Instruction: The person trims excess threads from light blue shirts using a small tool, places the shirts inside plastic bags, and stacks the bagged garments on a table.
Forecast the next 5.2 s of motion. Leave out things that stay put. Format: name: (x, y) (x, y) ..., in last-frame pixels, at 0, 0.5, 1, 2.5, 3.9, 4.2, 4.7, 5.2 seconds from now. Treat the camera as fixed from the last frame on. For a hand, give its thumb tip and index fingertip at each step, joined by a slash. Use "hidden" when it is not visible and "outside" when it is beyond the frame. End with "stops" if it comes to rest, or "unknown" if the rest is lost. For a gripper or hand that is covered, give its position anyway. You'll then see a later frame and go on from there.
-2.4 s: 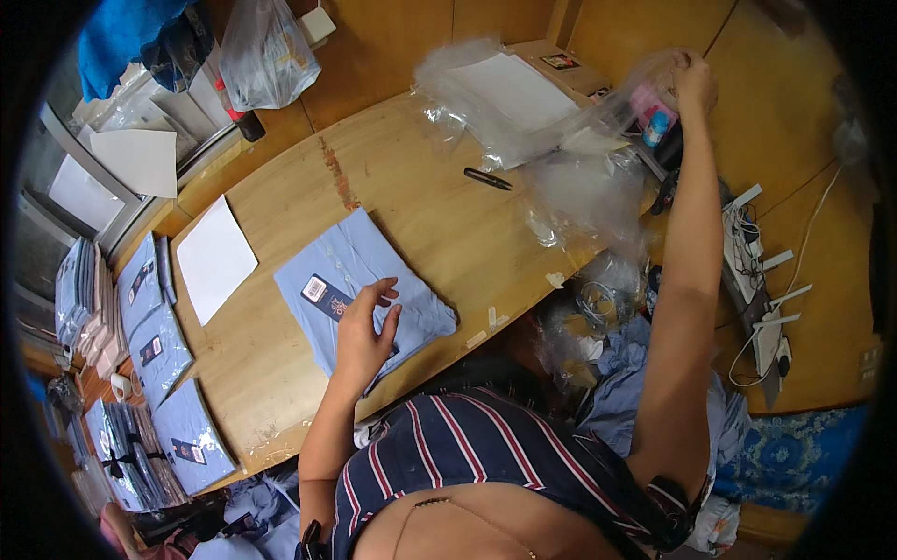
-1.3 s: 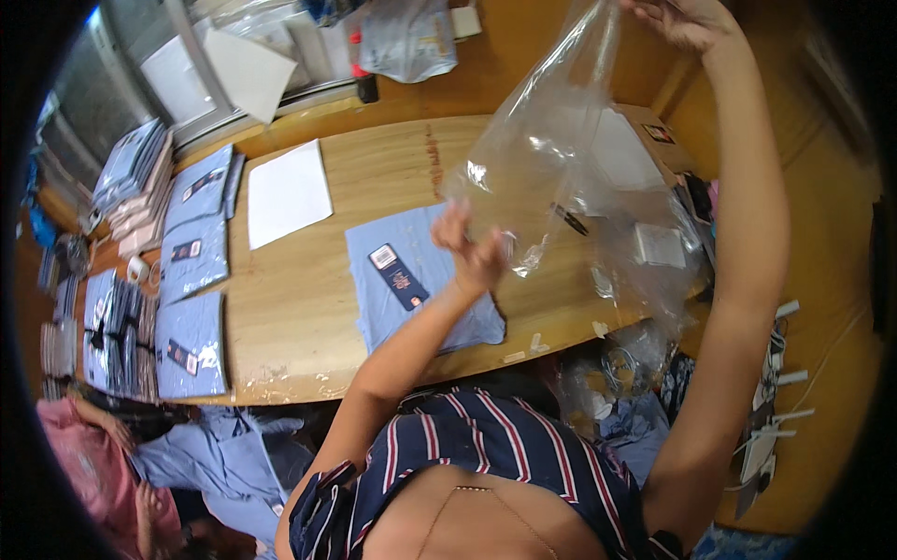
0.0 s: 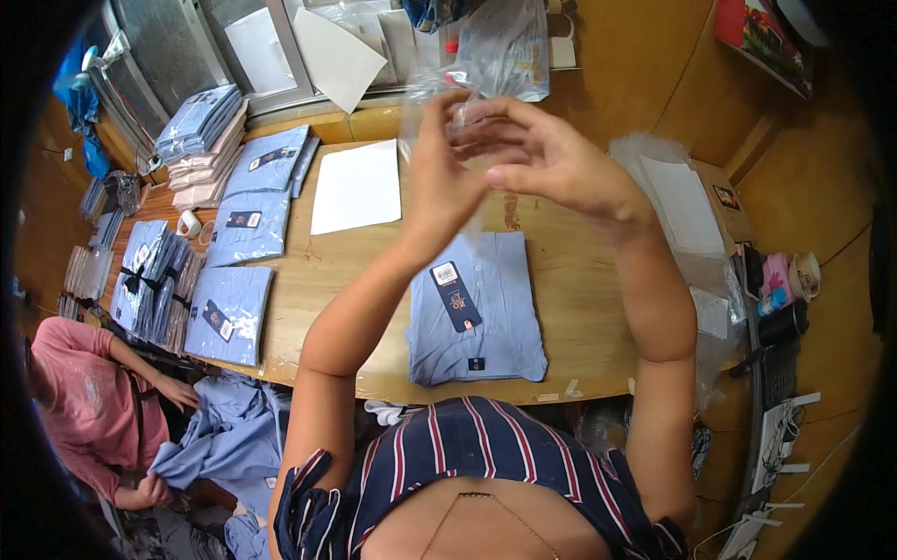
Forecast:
folded light blue shirt: (475, 308) (475, 308) (475, 308) (475, 308) (475, 308) (470, 292) (516, 328) (522, 353)
clear plastic bag: (455, 147) (439, 165) (467, 158) (467, 219) (472, 315) (469, 288) (510, 334) (516, 354)
left hand: (497, 144)/(459, 96) (373, 97)/(384, 65) (375, 103)/(403, 51) (408, 278)/(406, 276) (404, 413)/(403, 407) (400, 364)/(399, 365) (519, 388)/(531, 377) (584, 342)/(590, 319)
right hand: (499, 154)/(485, 113) (538, 146)/(534, 125) (552, 109)/(533, 104) (528, 266)/(530, 257) (543, 389)/(544, 386) (534, 346)/(538, 344) (597, 364)/(596, 357) (607, 409)/(604, 396)

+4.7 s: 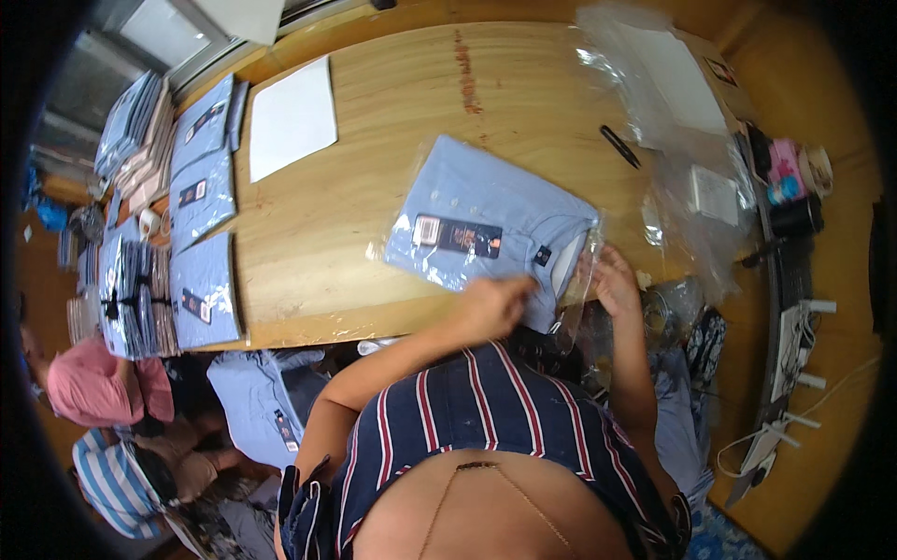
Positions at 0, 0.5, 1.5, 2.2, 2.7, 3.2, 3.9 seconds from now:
folded light blue shirt: (491, 231) (508, 259) (481, 81) (449, 133) (447, 136) (451, 135) (453, 143)
clear plastic bag: (491, 234) (502, 255) (481, 76) (458, 144) (458, 150) (459, 148) (460, 156)
left hand: (511, 297)/(523, 283) (579, 232)/(581, 204) (388, 64)/(401, 65) (468, 208)/(482, 179) (473, 213)/(485, 182) (471, 214)/(491, 187) (495, 242)/(515, 219)
right hand: (598, 255)/(595, 246) (616, 307)/(611, 292) (593, 69)/(585, 60) (457, 254)/(463, 242) (469, 274)/(466, 268) (461, 287)/(452, 273) (494, 268)/(496, 258)

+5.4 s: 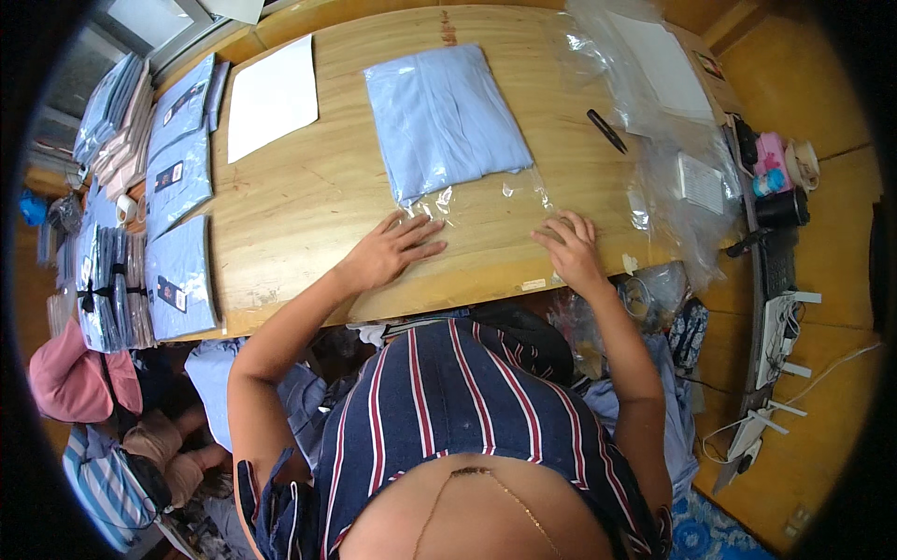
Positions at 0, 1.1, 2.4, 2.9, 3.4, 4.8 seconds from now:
folded light blue shirt: (446, 122) (450, 163) (452, 143) (475, 127) (485, 213) (469, 82)
clear plastic bag: (451, 137) (449, 163) (452, 142) (476, 125) (486, 211) (475, 78)
left hand: (411, 263)/(442, 241) (400, 237)/(402, 239) (416, 223)/(402, 190) (370, 145)/(362, 135) (469, 178)/(451, 149) (393, 128)/(398, 112)
right hand: (554, 246)/(542, 228) (548, 166)/(537, 170) (542, 163)/(537, 128) (569, 130)/(578, 112) (494, 148)/(508, 122) (580, 112)/(571, 91)

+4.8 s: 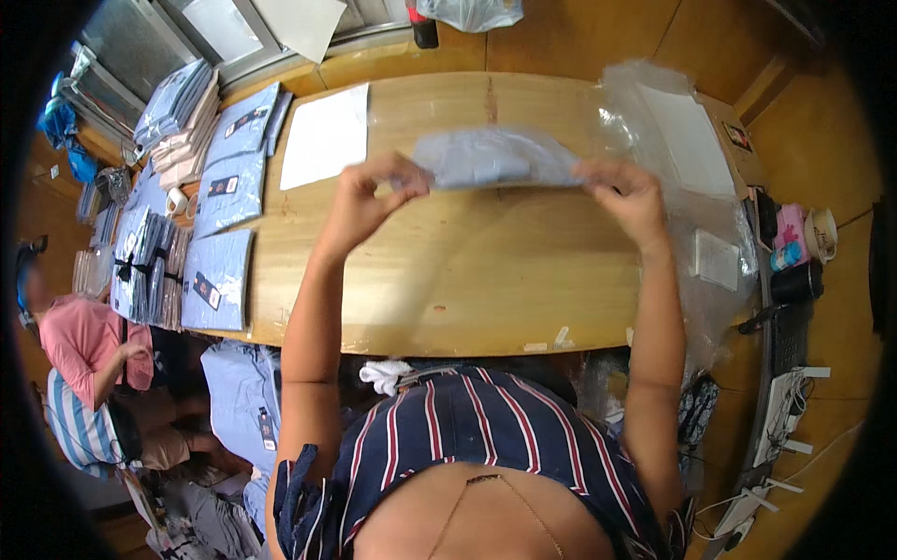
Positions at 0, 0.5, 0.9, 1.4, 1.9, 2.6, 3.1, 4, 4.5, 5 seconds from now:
folded light blue shirt: (498, 157) (484, 233) (487, 232) (482, 232) (483, 229) (485, 236) (490, 217) (492, 275) (493, 260) (492, 256)
clear plastic bag: (498, 157) (484, 233) (487, 232) (482, 232) (483, 229) (485, 236) (490, 217) (492, 275) (493, 260) (492, 256)
left hand: (424, 193)/(429, 181) (419, 306)/(420, 300) (422, 253)/(416, 256) (426, 263)/(421, 249) (453, 269)/(446, 236) (442, 317)/(423, 274) (432, 284)/(432, 244) (425, 217)/(412, 214) (503, 249)/(495, 217) unknown
right hand: (591, 192)/(584, 172) (550, 302)/(548, 297) (554, 249)/(552, 259) (543, 241)/(552, 237) (505, 260)/(506, 230) (540, 307)/(545, 261) (520, 296)/(530, 256) (558, 202)/(571, 190) (509, 231)/(520, 204) (509, 230)/(524, 206)

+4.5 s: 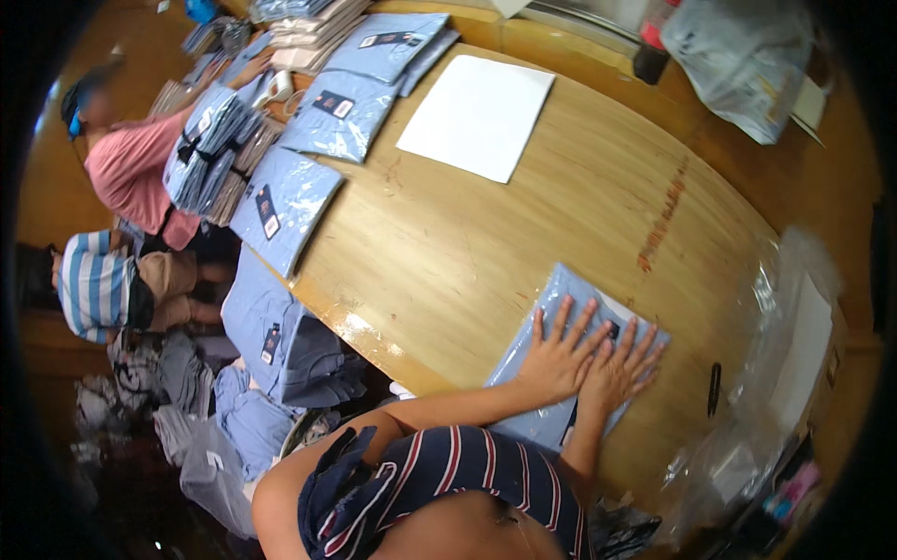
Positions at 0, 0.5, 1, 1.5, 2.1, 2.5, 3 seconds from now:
folded light blue shirt: (575, 361) (577, 353) (571, 375) (510, 270) (487, 75) stops
clear plastic bag: (575, 361) (577, 353) (571, 375) (510, 270) (487, 75) stops
right hand: (608, 339)/(635, 320) (608, 340)/(636, 321) (612, 336)/(641, 315) (582, 217)/(596, 202) (481, 168)/(484, 128) (515, 283)/(516, 244) outside

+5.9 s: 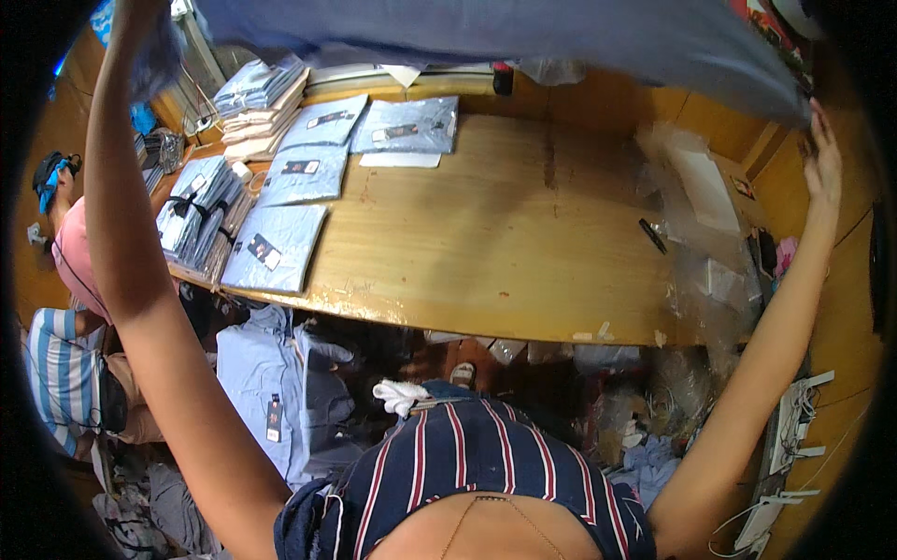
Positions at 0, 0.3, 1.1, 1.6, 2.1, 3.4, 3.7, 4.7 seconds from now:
loose light blue shirt: (491, 31) (511, 204) (494, 225) (483, 201) (497, 194) (483, 181) (506, 210) (482, 189)
left hand: outside (245, 234)/(262, 209) (385, 218)/(372, 207) (403, 160)/(399, 163) (402, 148)/(409, 131) (344, 268)/(351, 259) (365, 183)/(363, 173) (436, 256)/(439, 246)
right hand: (815, 115)/(811, 100) (716, 280)/(719, 260) (627, 211)/(636, 210) (630, 204)/(637, 206) (601, 189)/(615, 182) (723, 298)/(726, 270) (651, 200)/(659, 190) (522, 226)/(518, 219)

